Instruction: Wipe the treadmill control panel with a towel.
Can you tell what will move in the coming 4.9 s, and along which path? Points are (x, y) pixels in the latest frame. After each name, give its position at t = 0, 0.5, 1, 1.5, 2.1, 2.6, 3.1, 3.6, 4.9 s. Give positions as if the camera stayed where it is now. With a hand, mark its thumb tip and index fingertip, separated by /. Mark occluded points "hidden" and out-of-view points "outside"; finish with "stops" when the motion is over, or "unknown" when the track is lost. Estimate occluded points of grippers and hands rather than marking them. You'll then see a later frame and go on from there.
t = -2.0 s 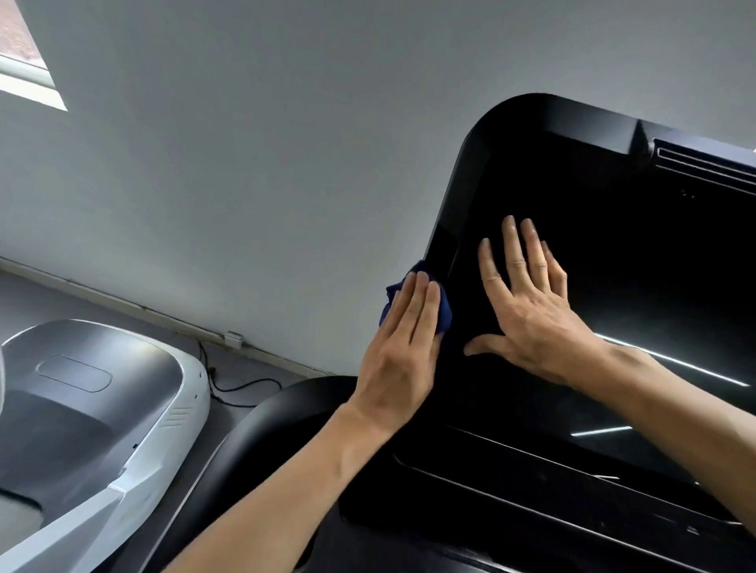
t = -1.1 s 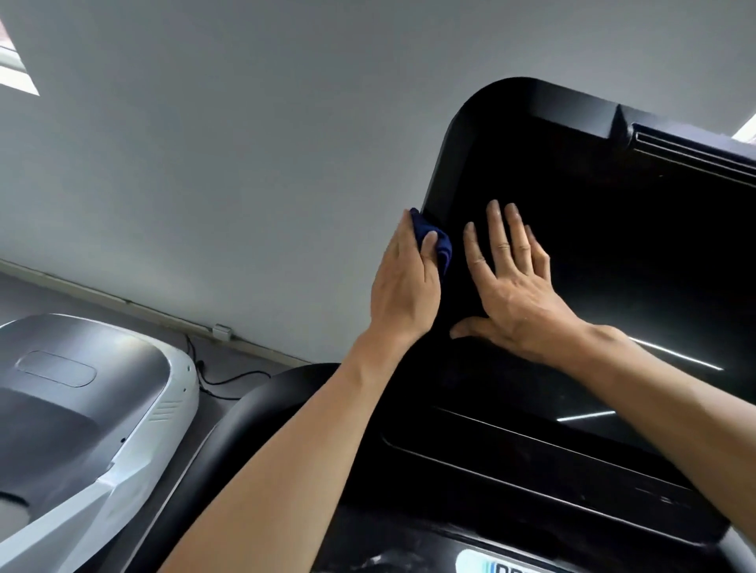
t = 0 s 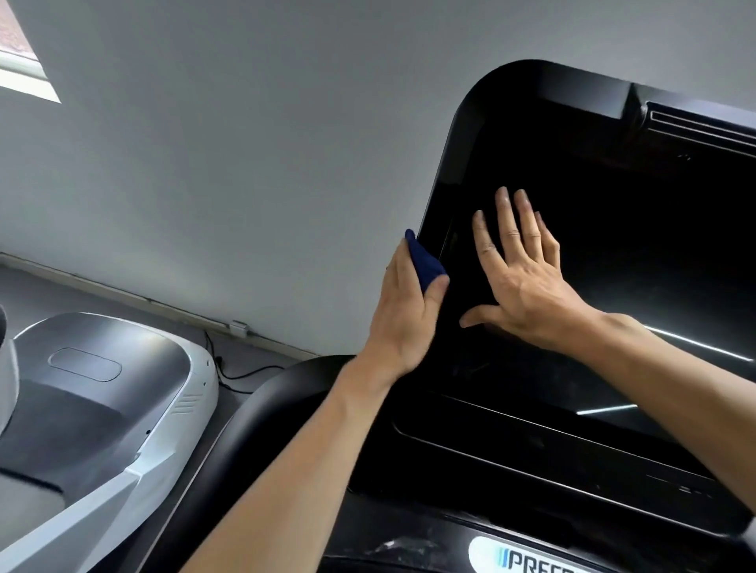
blue towel: (424, 262) (433, 233) (443, 211) (473, 131) (468, 128) (463, 138) (474, 138) (529, 75) (586, 75)
left hand: (441, 279)/(421, 246) (440, 271)/(420, 223) (455, 247)/(431, 194) (477, 164)/(457, 108) (467, 115)/(457, 111) (471, 177)/(450, 119) (470, 189)/(467, 120) (497, 107)/(555, 67) (586, 108)/(621, 75)
right hand: (455, 322)/(480, 210) (455, 321)/(481, 214) (462, 322)/(479, 212) (488, 274)/(513, 171) (485, 273)/(510, 171) (486, 271)/(511, 170) (487, 273)/(514, 167) (486, 273)/(515, 167) (546, 250)/(601, 181)

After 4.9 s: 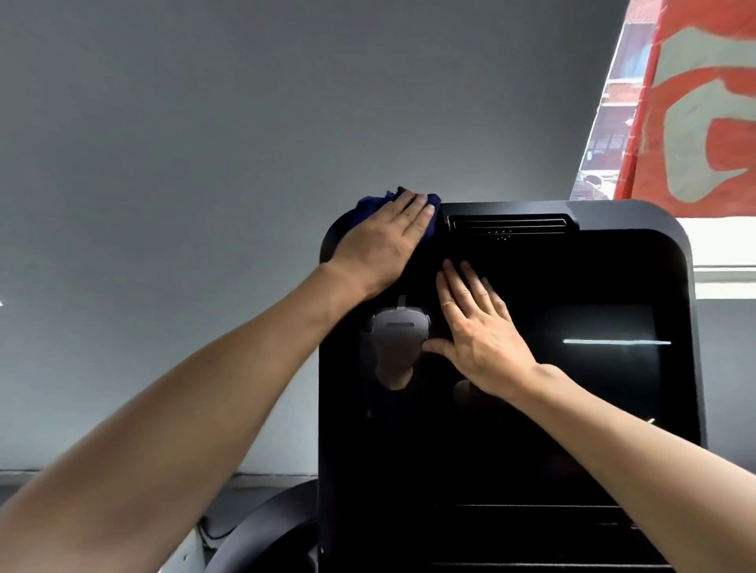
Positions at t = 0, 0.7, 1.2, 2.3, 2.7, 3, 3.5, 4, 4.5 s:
blue towel: (397, 210) (404, 216) (404, 220) (476, 208) (513, 211) (472, 208) (477, 213) (530, 210) (586, 204)
left hand: (404, 233)/(424, 202) (414, 241)/(424, 216) (414, 248)/(424, 220) (504, 251)/(497, 200) (553, 252)/(539, 200) (500, 249)/(499, 194) (495, 248)/(499, 199) (564, 240)/(562, 195) (626, 226)/(634, 180)
right hand: (422, 340)/(445, 274) (422, 342)/(443, 276) (422, 340)/(441, 271) (562, 321)/(586, 267) (565, 332)/(594, 259) (557, 365)/(592, 262) (559, 366)/(593, 263) (559, 362)/(594, 265) (598, 351)/(685, 295)

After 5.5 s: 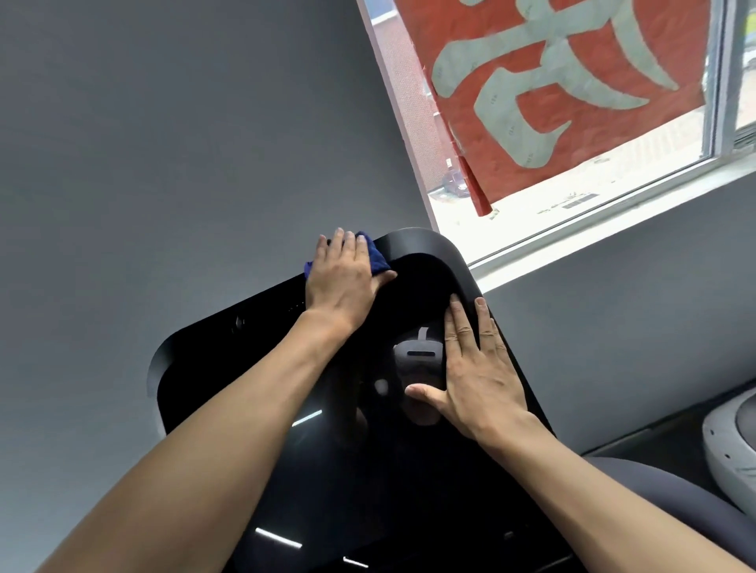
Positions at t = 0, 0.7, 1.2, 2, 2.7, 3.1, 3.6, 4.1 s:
blue towel: (354, 255) (426, 242) (396, 259) (448, 262) (472, 284) (466, 259) (480, 310) (519, 366)
left hand: (386, 275)/(353, 238) (431, 275)/(430, 215) (420, 302)/(421, 246) (475, 322)/(490, 277) (484, 379)/(498, 319) (466, 322)/(478, 274) (471, 344)/(492, 298) (518, 424)/(520, 354)
right hand: (404, 381)/(457, 303) (421, 403)/(454, 322) (442, 419)/(502, 354) (455, 421)/(505, 352) (476, 445)/(522, 385) (485, 447)/(531, 397) (522, 501)/(563, 459) (550, 504)/(585, 473)

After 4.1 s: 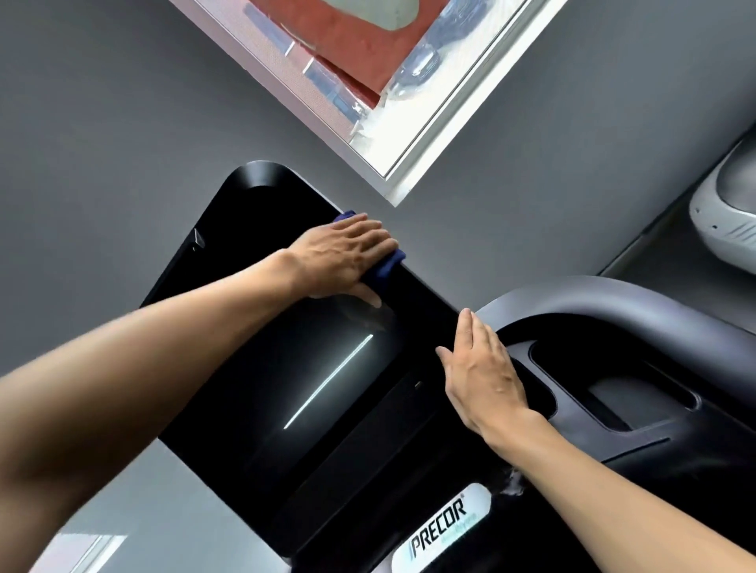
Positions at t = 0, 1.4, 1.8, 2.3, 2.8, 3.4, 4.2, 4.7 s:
blue towel: (376, 250) (343, 334) (344, 383) (353, 254) (434, 296) (470, 323) (496, 336) (534, 422)
left hand: (381, 301)/(385, 238) (363, 359)/(350, 320) (381, 399)/(351, 364) (390, 263)/(375, 234) (463, 353)/(451, 302) (532, 408)/(498, 355) (524, 389)/(531, 379) (532, 428)/(537, 405)
right hand: (443, 349)/(472, 312) (469, 366)/(448, 307) (472, 370)/(445, 306) (455, 359)/(487, 345) (457, 402)/(504, 343) (537, 432)/(538, 377) (549, 425)/(559, 383) (537, 434)/(513, 365)

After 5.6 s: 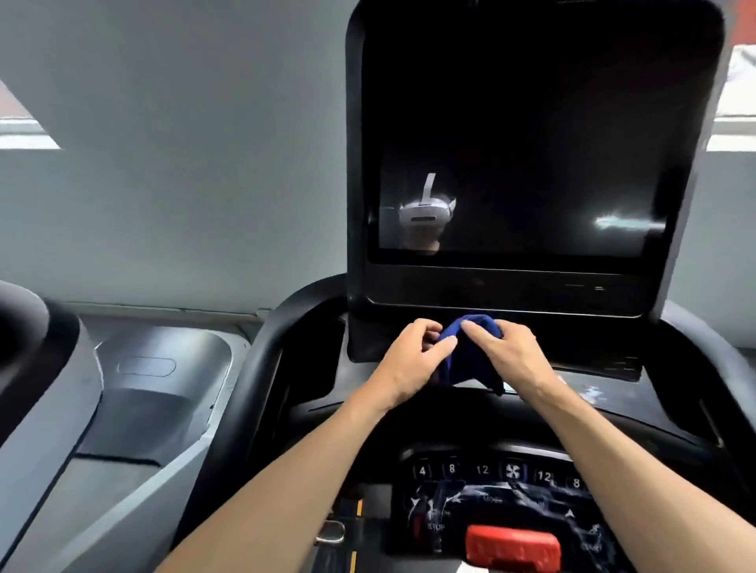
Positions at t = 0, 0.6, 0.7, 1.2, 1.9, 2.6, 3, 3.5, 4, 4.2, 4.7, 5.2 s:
blue towel: (471, 351) (381, 368) (378, 370) (390, 358) (349, 367) (360, 363) (359, 360) (358, 344) (366, 344) (390, 346) (364, 340) (353, 285)
left hand: (452, 340)/(443, 332) (337, 388)/(336, 366) (339, 391)/(339, 367) (353, 389)/(343, 361) (349, 389)/(330, 364) (347, 390)/(330, 365) (344, 384)/(341, 368) (360, 375)/(342, 347) (358, 374)/(343, 346) (355, 370)/(344, 345) (357, 371)/(342, 342) (353, 373)/(340, 340)
right hand: (468, 324)/(467, 339) (384, 388)/(377, 362) (374, 392)/(377, 362) (390, 360)/(388, 354) (345, 369)/(354, 363) (362, 365)/(368, 358) (358, 360)/(357, 356) (363, 342)/(358, 340) (385, 341)/(378, 348) (408, 341)/(402, 344) (362, 320)/(360, 314) (346, 267)/(347, 251)

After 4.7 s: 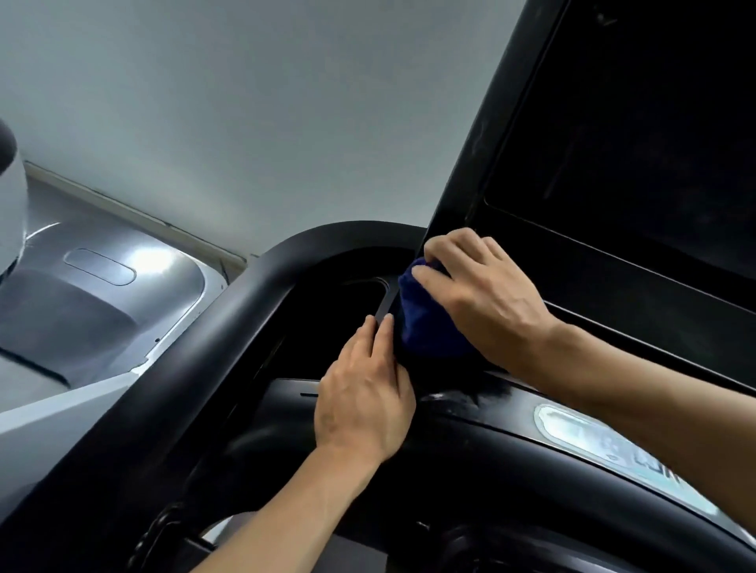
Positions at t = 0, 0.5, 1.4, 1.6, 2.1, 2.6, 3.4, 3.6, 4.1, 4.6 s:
blue towel: (430, 315) (457, 222) (455, 189) (524, 17) (431, 285) (420, 327) (423, 330) (453, 353) (448, 357) (423, 330)
right hand: (441, 283)/(437, 275) (466, 182)/(466, 166) (463, 180)/(450, 156) outside (436, 286)/(421, 262) (439, 330)/(422, 292) (446, 335)/(437, 293) (490, 353)/(465, 310) (468, 359)/(439, 324) (446, 331)/(432, 279)

